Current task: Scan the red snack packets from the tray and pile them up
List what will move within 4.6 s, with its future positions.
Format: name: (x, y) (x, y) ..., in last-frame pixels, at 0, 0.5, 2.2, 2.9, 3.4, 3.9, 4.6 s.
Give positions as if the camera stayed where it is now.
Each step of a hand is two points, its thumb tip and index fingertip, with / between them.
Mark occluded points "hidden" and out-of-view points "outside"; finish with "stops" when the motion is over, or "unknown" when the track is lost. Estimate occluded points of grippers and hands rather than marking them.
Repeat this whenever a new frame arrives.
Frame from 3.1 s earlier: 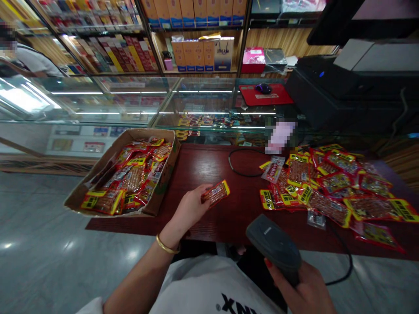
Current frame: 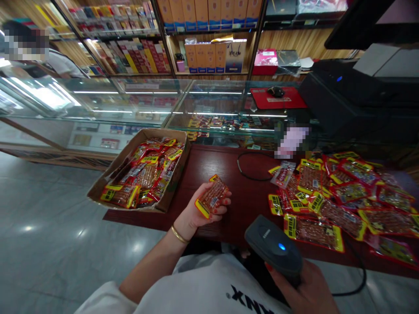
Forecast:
black handheld barcode scanner: (275, 247) (273, 255) hidden hidden (284, 243) (296, 254) (280, 237)
small clear and red snack packet: hidden hidden hidden hidden (229, 172) (234, 181) (246, 187)
left hand: (213, 184)/(229, 195) (216, 188)/(232, 199) (206, 165)/(206, 153) (164, 176)/(161, 174) (212, 176)/(216, 166) (224, 182)/(229, 178) (236, 185)/(242, 180)
right hand: (270, 265)/(264, 257) (271, 277)/(266, 269) unknown

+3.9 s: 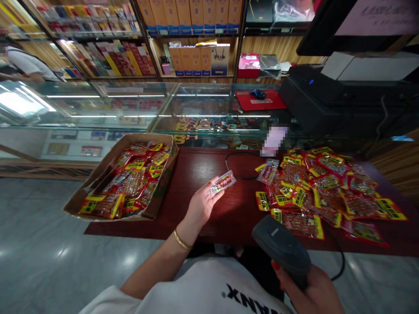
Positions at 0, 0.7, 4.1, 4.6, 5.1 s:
black handheld barcode scanner: (282, 247) (267, 233) hidden hidden (261, 237)
small clear and red snack packet: (223, 182) (234, 187) hidden hidden (346, 198)
yellow-edged spicy strip packet: hidden hidden (189, 191) (203, 195) (209, 189)
left hand: (213, 184)/(218, 179) (224, 186)/(230, 181) (197, 180)/(197, 182) (204, 195)/(211, 186) (209, 186)/(213, 185)
right hand: (274, 263)/(281, 283) (264, 248)/(260, 243) unknown

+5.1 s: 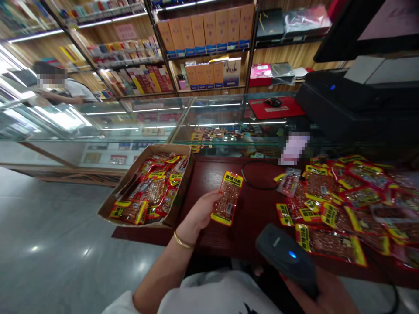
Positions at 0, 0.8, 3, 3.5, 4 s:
yellow-edged spicy strip packet: (227, 198) (236, 201) hidden hidden hidden
wide red and yellow snack packet: hidden hidden (156, 190) (170, 188) (203, 207)
left hand: (227, 195)/(231, 194) (238, 197)/(240, 196) (162, 198)/(159, 192) (167, 182)/(170, 176) (206, 189)/(217, 194)
right hand: (286, 276)/(278, 263) (294, 278)/(285, 264) unknown

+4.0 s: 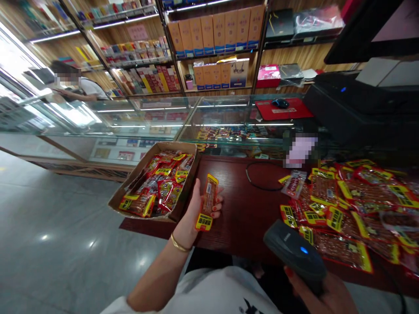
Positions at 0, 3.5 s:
wide red and yellow snack packet: (208, 203) (336, 197)
left hand: (211, 186)/(221, 191) (219, 187)/(217, 183)

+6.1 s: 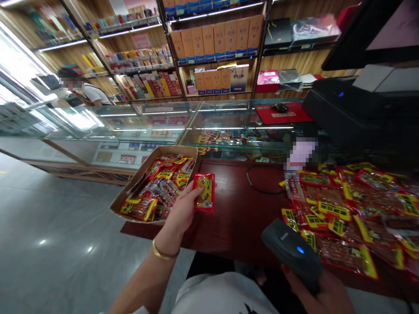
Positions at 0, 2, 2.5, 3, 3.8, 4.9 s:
small red-bordered snack packet: (204, 193) (333, 185) stops
small clear and red snack packet: hidden hidden hidden (215, 188) (238, 199) hidden
left hand: (204, 187)/(204, 181) (168, 183)/(171, 174) (164, 193)/(173, 186) (218, 186)/(218, 183) (242, 196)/(241, 193) (180, 180)/(182, 174)

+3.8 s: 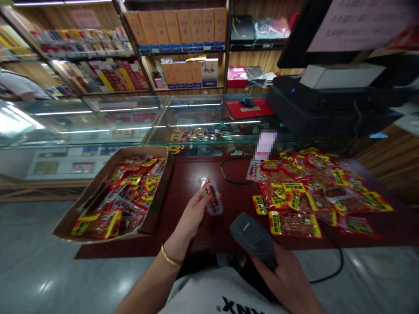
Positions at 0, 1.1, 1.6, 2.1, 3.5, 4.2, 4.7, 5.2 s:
black handheld barcode scanner: (253, 236) hidden hidden hidden (252, 245) (255, 250) (273, 239) (286, 245)
small clear and red snack packet: hidden hidden hidden (180, 193) (219, 205) (224, 207) (240, 196) (265, 196)
left hand: (214, 193)/(215, 190) (145, 186)/(148, 179) (126, 216)/(135, 204) (180, 190)/(182, 188) (225, 202)/(225, 199) (230, 203)/(230, 200) (245, 196)/(243, 191) (269, 195)/(271, 190)

